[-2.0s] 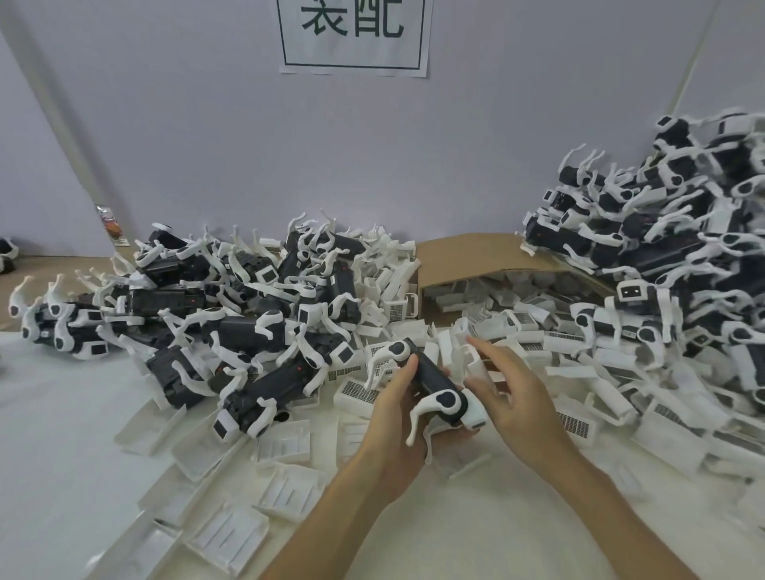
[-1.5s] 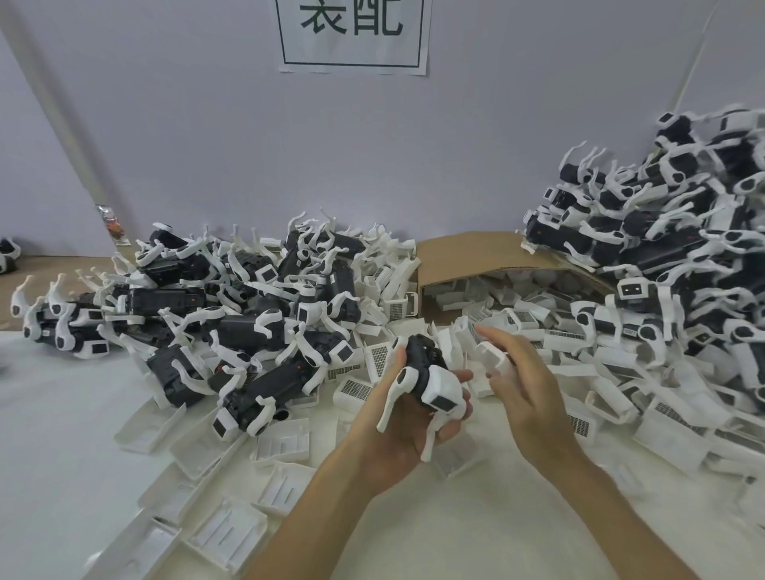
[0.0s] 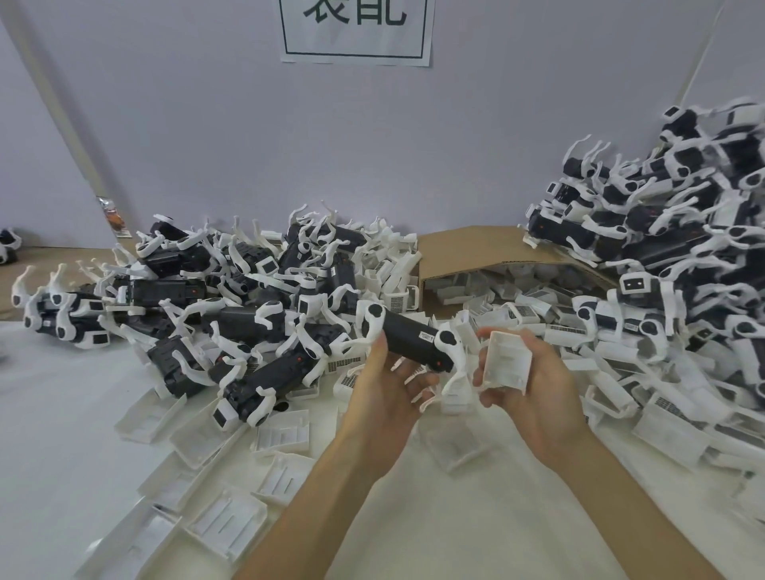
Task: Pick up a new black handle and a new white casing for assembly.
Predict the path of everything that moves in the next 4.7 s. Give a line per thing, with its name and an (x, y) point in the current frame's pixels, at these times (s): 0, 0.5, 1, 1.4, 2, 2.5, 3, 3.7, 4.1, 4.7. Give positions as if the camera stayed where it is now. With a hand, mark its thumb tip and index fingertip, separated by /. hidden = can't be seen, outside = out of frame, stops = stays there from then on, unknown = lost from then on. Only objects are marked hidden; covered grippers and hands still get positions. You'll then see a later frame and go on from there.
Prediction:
black handle with white legs: (412, 341) (420, 352) (430, 351) (432, 352) (434, 362) (435, 362) (447, 365) (454, 361) (451, 359) (447, 365)
white casing with grille: (507, 361) (501, 361) (500, 357) (500, 356) (472, 353) (460, 354) (456, 347) (463, 355) (455, 360) (451, 368)
left hand: (391, 328)/(432, 338) (394, 327)/(443, 343) (436, 363)/(453, 351) (441, 366)/(457, 353) (445, 358)/(457, 363) (448, 358)/(462, 362) (459, 366)/(465, 366) (450, 357)/(467, 362) (455, 350)/(465, 354) (449, 356)/(463, 351)
right hand: (511, 330)/(475, 333) (515, 332)/(472, 340) (512, 324)/(475, 339) (509, 324)/(484, 336) (482, 352)/(474, 336) (479, 373)/(481, 362) (470, 364)/(471, 354) (477, 350)/(457, 333) (453, 360)/(447, 339) (456, 358)/(441, 346)

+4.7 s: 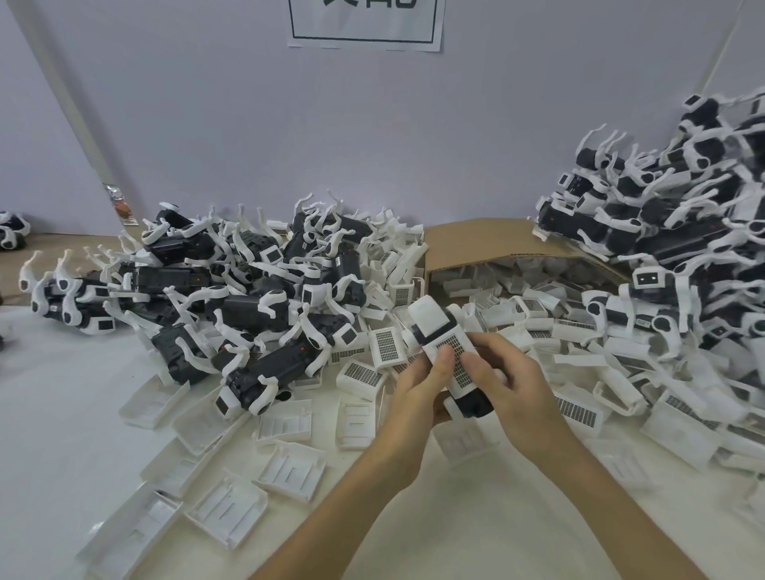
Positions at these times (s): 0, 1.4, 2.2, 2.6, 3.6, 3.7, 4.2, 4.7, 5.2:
black handle with white legs: (452, 358) (483, 386) hidden hidden hidden hidden hidden hidden hidden
white casing with grille: (455, 361) (484, 384) hidden hidden hidden hidden hidden hidden hidden
black handle with white legs: (333, 326) (333, 326) (333, 326) (331, 321) (323, 286) (322, 283) (374, 325) (376, 340) (436, 365)
left hand: (454, 349)/(468, 344) (467, 342)/(482, 383) (403, 342)/(409, 314) (372, 345)/(367, 328) (328, 310)/(327, 298) (318, 305)/(318, 297) (399, 332)/(383, 321) (355, 304)/(344, 305) (451, 346)/(426, 327)
right hand: (462, 351)/(446, 338) (507, 346)/(478, 330) (537, 312)/(552, 276) (518, 384)/(506, 368) (503, 383)/(492, 369) (511, 369)/(499, 358) (500, 373)/(499, 372) (497, 368)/(493, 356) (509, 349)/(493, 366)

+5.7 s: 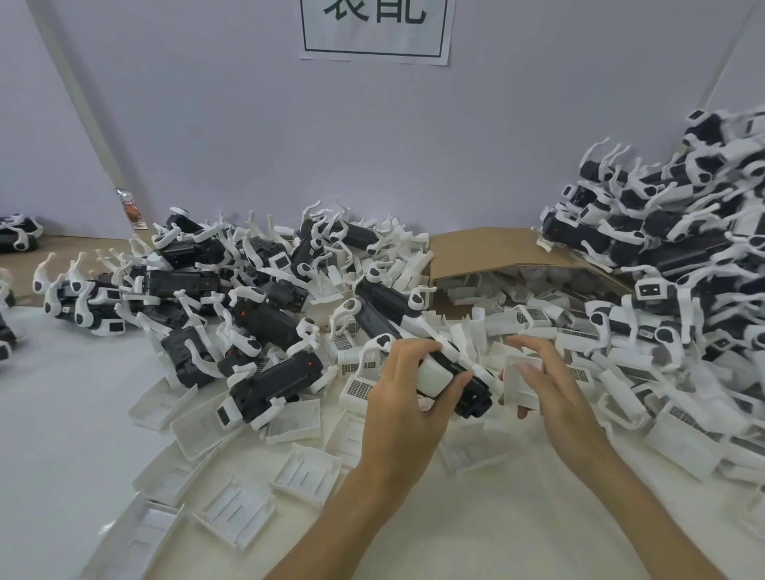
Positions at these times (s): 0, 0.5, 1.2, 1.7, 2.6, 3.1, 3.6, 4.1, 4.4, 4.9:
black handle with white legs: (452, 383) (442, 373) (440, 367) (446, 356) (474, 372) (471, 370) (475, 378) (480, 374) (485, 373) (486, 376)
white casing with grille: (521, 381) (521, 365) (519, 368) (501, 370) (487, 371) (484, 370) (488, 375) stops
left hand: (462, 369)/(436, 346) (458, 358)/(429, 334) (434, 339)/(412, 336) (447, 353)/(417, 335) (477, 365)/(444, 349) (464, 352)/(441, 336) (476, 356)/(466, 350) (482, 381)/(465, 341) (486, 383)/(471, 345) (491, 380)/(469, 344)
right hand: (516, 356)/(499, 342) (502, 364)/(505, 328) (487, 386)/(508, 356) (490, 376)/(488, 341) (479, 385)/(483, 351) (476, 394)/(481, 338) (474, 398)/(487, 342) (492, 385)/(495, 337) (497, 385)/(504, 336) (497, 367)/(504, 332)

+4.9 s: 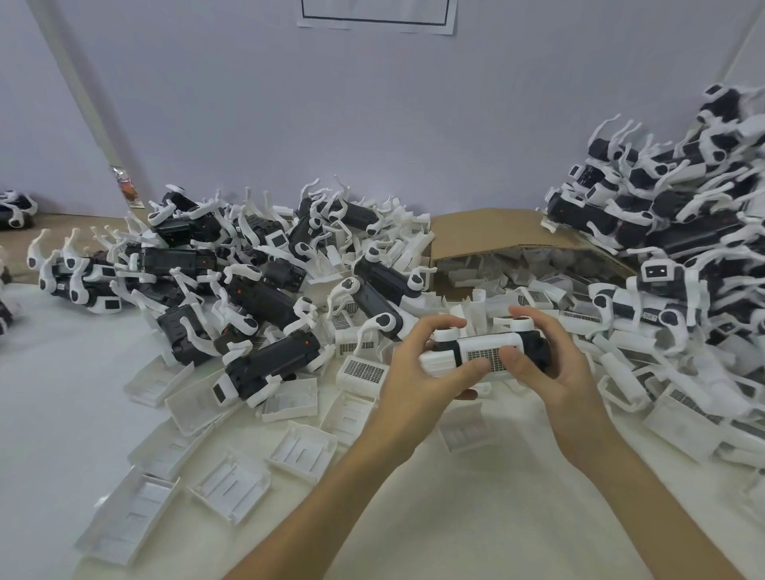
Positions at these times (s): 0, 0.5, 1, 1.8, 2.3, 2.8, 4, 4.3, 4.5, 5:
black handle with white legs: (485, 355) (455, 343) (484, 334) (575, 228) hidden hidden hidden hidden hidden hidden
white casing with grille: (490, 355) (461, 343) (487, 330) hidden hidden hidden hidden hidden hidden hidden
black handle with white legs: (373, 304) (373, 304) (373, 304) (373, 304) (373, 304) (386, 310) (449, 305) (457, 329) (476, 350) (463, 336)
white casing with grille: hidden hidden hidden (515, 367) (515, 367) (522, 372) (549, 360) (523, 398) (514, 399) (522, 385)
left hand: (490, 360)/(469, 324) (443, 327)/(422, 315) (413, 310)/(440, 327) (438, 355)/(454, 376) (440, 358)/(450, 380) (404, 329)/(399, 296) (425, 308)/(430, 302) (435, 325)/(450, 317) (473, 358)/(468, 303) (463, 337)/(409, 273)
right hand: (496, 347)/(505, 313) (478, 380)/(495, 314) (500, 353)/(507, 316) (616, 226)/(567, 232) (502, 358)/(512, 324) (505, 370)/(503, 366) (534, 379)/(524, 358) (516, 349)/(485, 368) (490, 360)/(477, 356) (476, 385)/(474, 346)

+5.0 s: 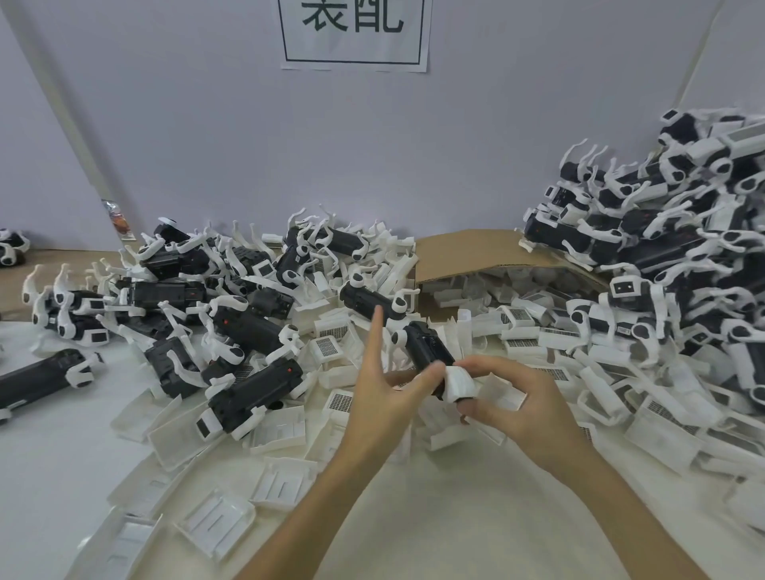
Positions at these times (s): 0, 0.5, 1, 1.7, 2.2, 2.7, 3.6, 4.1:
black handle with white legs: (435, 360) (433, 357) (434, 360) (453, 362) (418, 338) (448, 360) (466, 375) (457, 382)
white casing with grille: (496, 404) (503, 407) (504, 406) (501, 415) (494, 368) (493, 370) (475, 372) (459, 382)
left hand: (440, 359)/(388, 299) (386, 322)/(408, 323) (406, 340)/(417, 330) (444, 377)/(426, 328) (419, 344)/(434, 352) (446, 364)/(457, 387) (461, 370)/(481, 394) (477, 393)/(475, 368)
right hand: (455, 406)/(452, 368) (479, 394)/(458, 353) (478, 394)/(458, 354) (484, 381)/(464, 356) (506, 360)/(504, 328) (491, 361)/(485, 333) (490, 367)/(482, 355) (469, 385)/(460, 360)

